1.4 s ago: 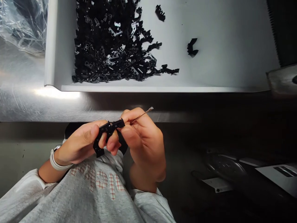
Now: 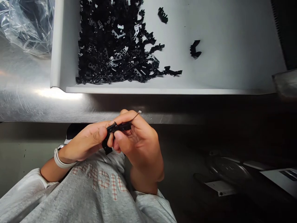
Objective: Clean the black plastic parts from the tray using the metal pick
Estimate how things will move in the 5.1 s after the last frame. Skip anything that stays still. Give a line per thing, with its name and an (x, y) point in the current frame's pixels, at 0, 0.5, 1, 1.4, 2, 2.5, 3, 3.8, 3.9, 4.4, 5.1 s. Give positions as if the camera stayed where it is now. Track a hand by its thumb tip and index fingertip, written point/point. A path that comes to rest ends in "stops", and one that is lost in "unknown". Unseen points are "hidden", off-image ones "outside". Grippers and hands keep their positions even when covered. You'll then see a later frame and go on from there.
thin metal pick: (134, 118) (141, 117) (145, 114) (150, 118) (151, 120) (144, 122) (165, 119) (140, 122) (140, 125) (142, 120) (138, 118)
curved black plastic part: (108, 136) (104, 135) (105, 136) (107, 138) (110, 139) (113, 142) (107, 135) (108, 136) (110, 135) (109, 126) (115, 126)
curved black plastic part: (123, 127) (119, 132) (124, 130) (126, 132) (127, 132) (127, 131) (128, 130) (124, 131) (125, 130) (131, 135) (126, 133)
left hand: (107, 122)/(104, 147) (103, 122)/(101, 146) (105, 124)/(102, 146) (107, 128)/(103, 149) (113, 125)/(108, 148) (114, 136)/(112, 153) (110, 125)/(104, 145) (110, 128)/(106, 146) (111, 130)/(110, 146) (115, 123)/(107, 135) (121, 145)/(121, 133)
right hand: (104, 134)/(115, 129) (122, 125)/(121, 126) (133, 123)/(127, 124) (128, 130)/(129, 127) (133, 144)/(131, 124) (116, 143)/(128, 128) (147, 108)/(141, 117) (128, 123)/(123, 126) (123, 126)/(122, 123) (131, 123)/(126, 133) (126, 115)/(125, 128)

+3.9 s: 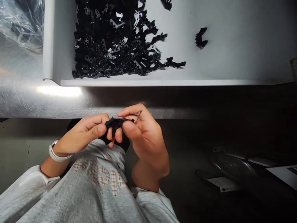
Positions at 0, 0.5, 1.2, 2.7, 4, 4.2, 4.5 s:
thin metal pick: (138, 118) (140, 113) (136, 111) (134, 114) (150, 112) (149, 114) (137, 116)
curved black plastic part: (107, 129) (106, 120) (112, 120) (105, 127) (108, 127) (110, 129) (109, 134)
curved black plastic part: (122, 123) (128, 129) (124, 128) (118, 126) (134, 129) (133, 131) (122, 131)
left hand: (106, 124)/(107, 140) (111, 117)/(105, 130) (119, 139)/(119, 127) (115, 133)/(115, 127) (112, 124)/(113, 136) (114, 130)/(114, 142) (114, 132)/(112, 146)
right hand: (119, 120)/(119, 117) (129, 117)/(124, 127) (123, 108)/(123, 122) (118, 115)/(117, 115) (135, 108)/(130, 114) (136, 110)/(131, 114) (125, 118)/(119, 113)

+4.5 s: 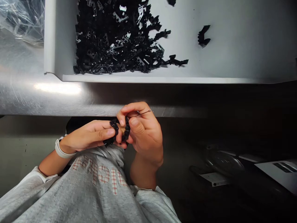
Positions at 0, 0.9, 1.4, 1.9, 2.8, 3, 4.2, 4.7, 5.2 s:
thin metal pick: (142, 113) (142, 122) (144, 122) (144, 120) (137, 124) (138, 126) (137, 133) (137, 135) (143, 138)
curved black plastic part: (113, 132) (112, 125) (110, 128) (110, 124) (109, 116) (110, 117) (108, 126) (107, 128) (98, 130)
curved black plastic part: (127, 129) (121, 125) (121, 124) (121, 120) (116, 109) (117, 109) (118, 117) (116, 120) (119, 126)
left hand: (118, 130)/(116, 144) (116, 126)/(117, 139) (115, 126)/(119, 138) (115, 120)/(118, 130) (111, 110)/(117, 117) (113, 112)/(119, 118) (111, 124)/(118, 133) (107, 126)/(112, 138) (96, 131)/(103, 143)
right hand: (130, 116)/(123, 111) (118, 121)/(118, 121) (119, 122)/(121, 126) (121, 116)/(122, 122) (116, 119)/(115, 120) (115, 118)/(113, 124) (115, 125)/(114, 137) (112, 131)/(115, 140) (119, 133)/(121, 144)

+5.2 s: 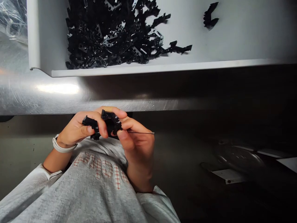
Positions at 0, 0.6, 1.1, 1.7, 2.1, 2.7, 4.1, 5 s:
thin metal pick: (140, 133) (138, 132) (140, 133) (141, 135) (140, 135) (130, 130) (119, 127) (143, 159)
curved black plastic part: (92, 126) (92, 127) (92, 123) (104, 126) (106, 123) (107, 114) (107, 117) (117, 123)
curved black plastic part: (113, 121) (113, 123) (118, 125) (117, 117) (116, 116) (115, 109) (114, 111) (120, 120)
left hand: (89, 127)/(97, 140) (86, 130)/(89, 142) (90, 127)/(93, 137) (103, 127)/(113, 140) (106, 122)/(115, 133) (110, 110)/(121, 116) (107, 116)/(121, 122) (122, 133)/(128, 131)
right hand: (114, 128)/(117, 139) (118, 131)/(117, 141) (119, 134)/(119, 143) (116, 126)/(120, 140) (115, 127)/(116, 137) (105, 128)/(109, 132) (101, 131)/(100, 117) (121, 130)/(117, 127)

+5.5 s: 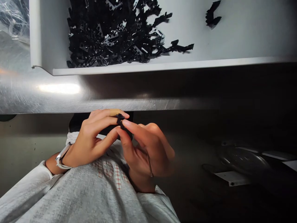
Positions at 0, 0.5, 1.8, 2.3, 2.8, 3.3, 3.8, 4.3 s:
thin metal pick: (149, 161) hidden (142, 131) (141, 131) (149, 129) (170, 129) (154, 127) (152, 127)
curved black plastic part: (119, 122) (114, 117) hidden hidden hidden hidden hidden hidden
small bunch of black plastic parts: hidden hidden hidden hidden hidden hidden (133, 89) (125, 98)
left hand: (121, 129)/(128, 128) (118, 123)/(125, 134) outside (120, 44)/(114, 42) unknown

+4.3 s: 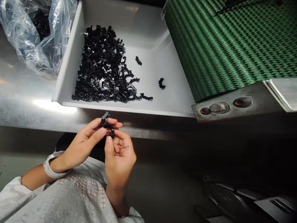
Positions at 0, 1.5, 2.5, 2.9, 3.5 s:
thin metal pick: (123, 147) (123, 155) (128, 143) (136, 140) (122, 149)
small bunch of black plastic parts: (107, 125) (109, 133) (107, 136) (115, 134) (97, 133)
left hand: (107, 127)/(115, 122) (105, 133)/(106, 147) (107, 142)/(105, 147) (107, 145)/(115, 123) (91, 122)/(92, 145)
right hand: (107, 135)/(107, 132) (117, 135)/(111, 126) (102, 137)/(105, 137) (126, 133)/(120, 136) (113, 144)/(108, 140)

